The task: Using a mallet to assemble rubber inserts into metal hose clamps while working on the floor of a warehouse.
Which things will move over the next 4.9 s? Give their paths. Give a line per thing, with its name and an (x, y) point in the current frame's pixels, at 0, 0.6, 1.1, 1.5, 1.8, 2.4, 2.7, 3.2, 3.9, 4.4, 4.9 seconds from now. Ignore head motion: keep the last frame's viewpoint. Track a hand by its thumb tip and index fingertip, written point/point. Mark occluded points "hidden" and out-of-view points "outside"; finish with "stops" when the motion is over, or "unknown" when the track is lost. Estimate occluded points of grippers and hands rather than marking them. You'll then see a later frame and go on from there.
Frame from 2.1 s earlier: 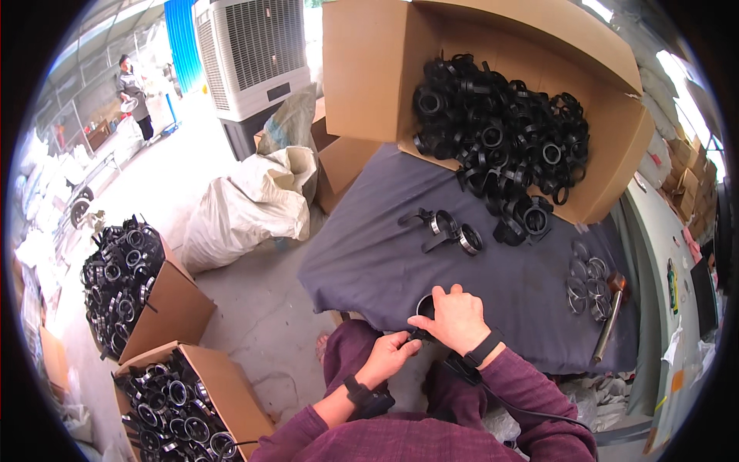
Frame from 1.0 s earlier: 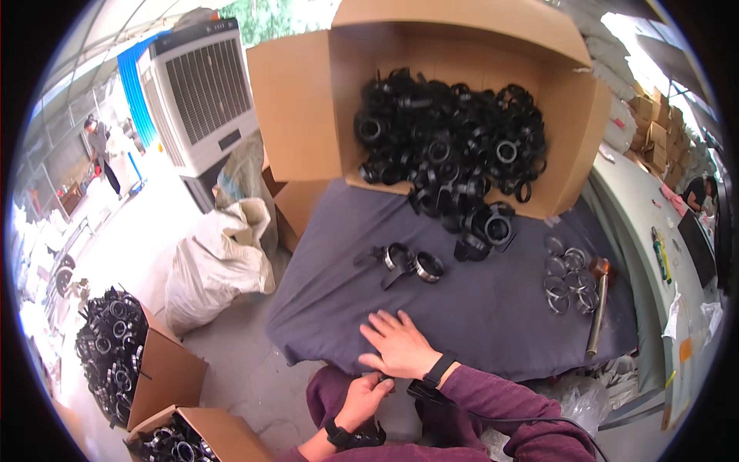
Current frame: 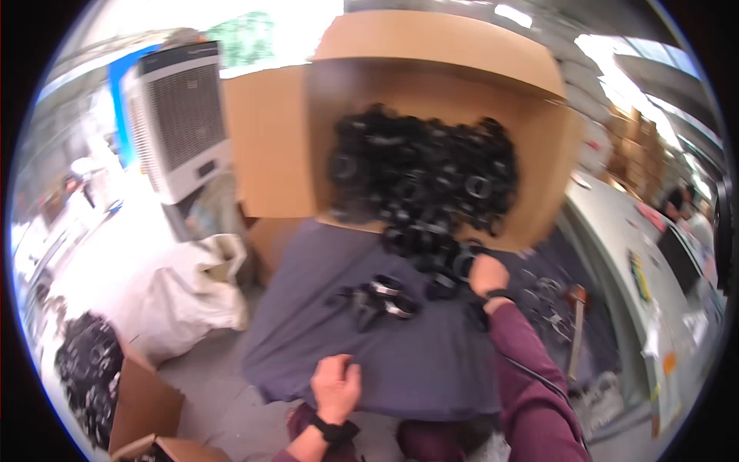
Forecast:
black plastic ring with tab: (466, 264) (449, 330) (419, 408) (365, 381) (371, 382) (370, 384) (372, 383) (373, 385) (372, 388) (372, 389) hidden
silver metal ring: hidden hidden hidden hidden (533, 333) (475, 355) (470, 354) (433, 379) (400, 382) (372, 385) hidden
left hand: (356, 366)/(350, 359) (372, 358)/(365, 350) (402, 406)/(400, 407) (354, 405)/(358, 412) (361, 406)/(362, 413) (362, 407)/(364, 415) stops
right hand: (479, 266)/(479, 268) (518, 240)/(518, 227) (427, 392)/(414, 386) (424, 371)/(424, 354) (524, 340)/(532, 329) (490, 366)/(486, 362) (462, 368)/(482, 338) (445, 391)/(422, 359) (404, 401)/(374, 385) (390, 394)/(357, 380) (351, 396)/(343, 369)

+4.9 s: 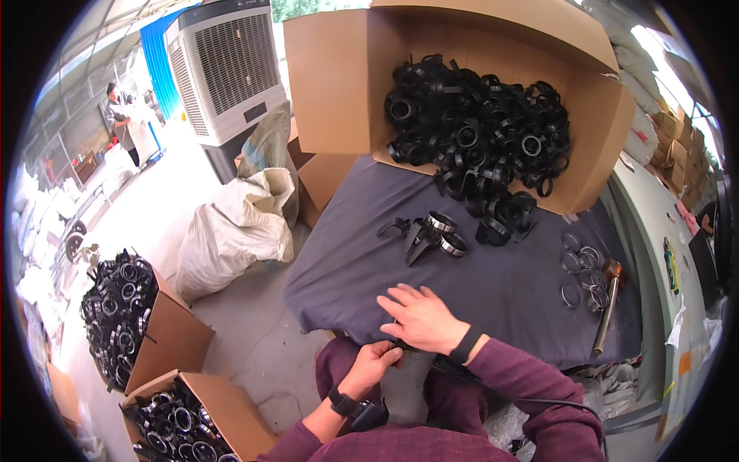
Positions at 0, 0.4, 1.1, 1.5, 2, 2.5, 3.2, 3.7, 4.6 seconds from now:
mallet with amber head: (611, 296) (611, 296) (626, 300) (590, 300) (392, 282) (368, 282) (324, 322) (326, 252) (483, 276)
black plastic ring with tab: hidden hidden (430, 315) (369, 308) (345, 295) (348, 301) (342, 300) (352, 292) (140, 403)
silver metal ring: hidden hidden (430, 315) (369, 308) (344, 293) (347, 299) (339, 299) (351, 291) (139, 402)
left hand: (398, 352)/(402, 357) (397, 355)/(402, 359) (406, 344)/(407, 353) (367, 327)/(372, 337) (340, 319)/(343, 328) (342, 324)/(345, 336) (340, 321)/(344, 333) (342, 322)/(347, 332) (151, 403)/(156, 405)
right hand: (389, 332)/(384, 303) (380, 329)/(381, 300) (610, 307)/(613, 308) (617, 282)/(620, 281) (452, 326)/(451, 263) (419, 320)/(417, 271) (407, 351)/(374, 320) (395, 296)/(378, 246) (480, 302)/(479, 283)

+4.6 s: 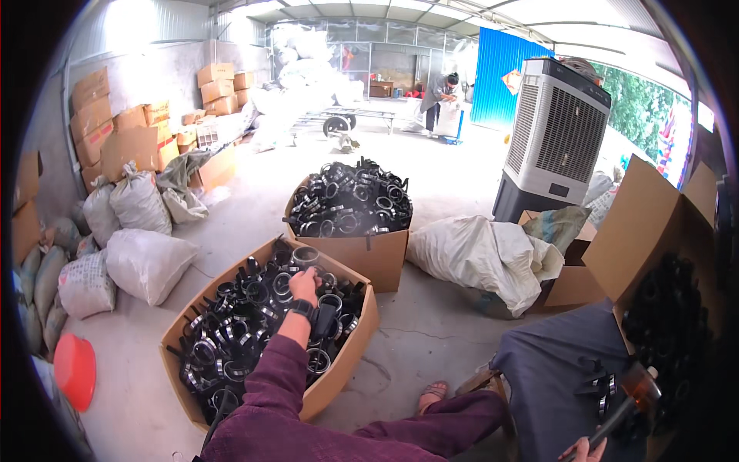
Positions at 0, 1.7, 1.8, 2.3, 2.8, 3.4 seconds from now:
mallet with amber head: (625, 407) (616, 445) (608, 408) (576, 364) (564, 401) (534, 377)
black clamp with metal band: (592, 385) (539, 380) (524, 380) (529, 380) (525, 379) (522, 379)
left hand: (313, 267)/(315, 272) (529, 378)/(526, 368) (507, 385)/(503, 377) (512, 388)/(504, 391) stops
right hand: (586, 439)/(595, 429) outside/(592, 455) (576, 441)/(604, 420) (560, 398)/(586, 367) (544, 430)/(574, 406) (527, 414)/(547, 378)

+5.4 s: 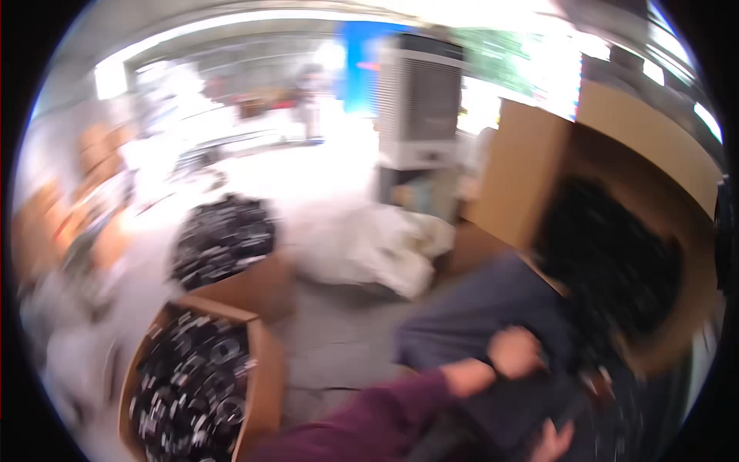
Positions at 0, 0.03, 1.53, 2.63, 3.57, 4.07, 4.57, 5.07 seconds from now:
mallet with amber head: (587, 402) (591, 394) (491, 308) (423, 379) (469, 316) (499, 361) (565, 368) (581, 414)
black clamp with metal band: hidden hidden (435, 344) (417, 340) (432, 345) (427, 336) (176, 315) hidden
left hand: (522, 356)/(514, 351) (535, 360)/(526, 357) (419, 367)/(419, 375) (398, 359)/(403, 364) (417, 367)/(415, 376) (419, 352)/(421, 362) (183, 315)/(182, 314) (373, 286)/(377, 284)
right hand: (546, 420)/(558, 408) (551, 420)/(559, 410) (483, 353)/(498, 312) (433, 416)/(434, 384) (473, 348)/(482, 313) (488, 394)/(504, 359) (537, 410)/(553, 384) (557, 427)/(564, 424)

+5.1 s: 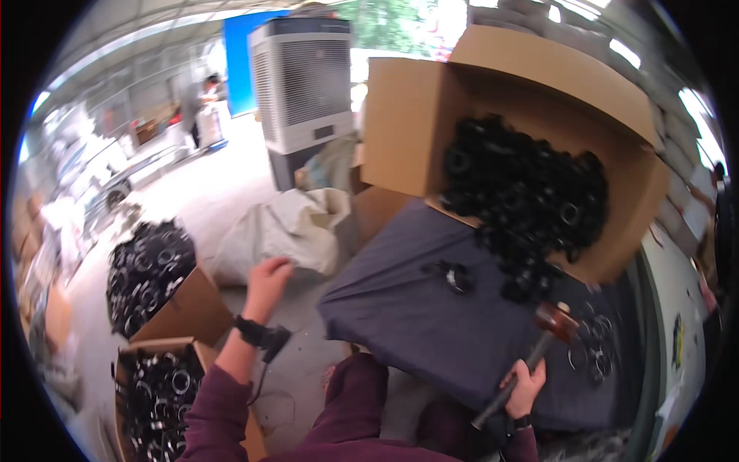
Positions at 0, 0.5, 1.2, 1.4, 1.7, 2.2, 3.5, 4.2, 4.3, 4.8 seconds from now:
mallet with amber head: (543, 344) (547, 349) (427, 302) (446, 258) (443, 287) (421, 345) (440, 320) (470, 318) (463, 315) (489, 334)
black clamp with metal band: (457, 277) (468, 285) (381, 319) (383, 320) (381, 321) (381, 318) (376, 317) (134, 369) (127, 379) hidden
left hand: (288, 270)/(292, 266) (447, 280)/(440, 274) (371, 344)/(372, 349) (373, 345)/(374, 353) (373, 346)/(372, 354) (374, 342)/(374, 351) (371, 338)/(374, 344) (152, 368)/(149, 376) (136, 380)/(139, 382) (268, 292)/(274, 291)
right hand: (522, 362)/(529, 358) (522, 368)/(531, 361) (439, 344)/(444, 301) (436, 315)/(445, 267) (443, 331)/(458, 290) (429, 381)/(435, 342) (440, 352)/(455, 314) (464, 343)/(479, 312) (458, 341)/(472, 311) (472, 365)/(479, 355)

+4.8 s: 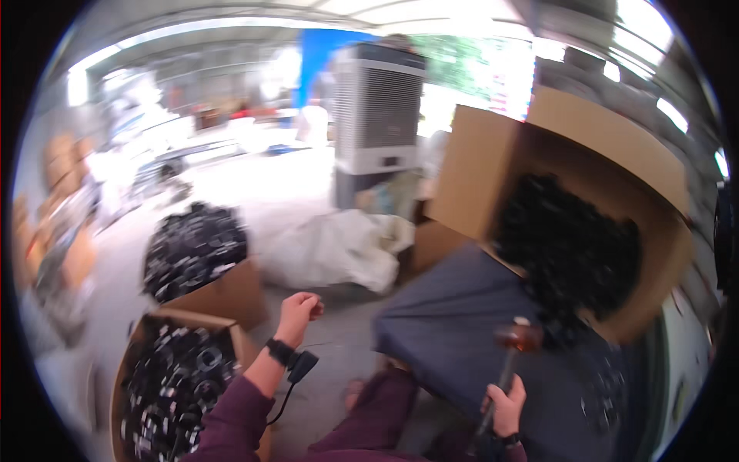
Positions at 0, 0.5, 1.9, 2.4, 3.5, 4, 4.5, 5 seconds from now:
mallet with amber head: (510, 360) (610, 418) hidden (610, 430) stops
left hand: (312, 299)/(318, 300) (448, 334)/(443, 336) (445, 339)/(440, 340) (445, 336)/(439, 338) (435, 332)/(433, 331) (433, 334)/(433, 334) (447, 349)/(448, 347) (446, 347)/(446, 344)
right hand: (491, 387)/(499, 380) (592, 426)/(597, 426) (600, 365)/(608, 353) (599, 381)/(601, 369) outside outside outside outside

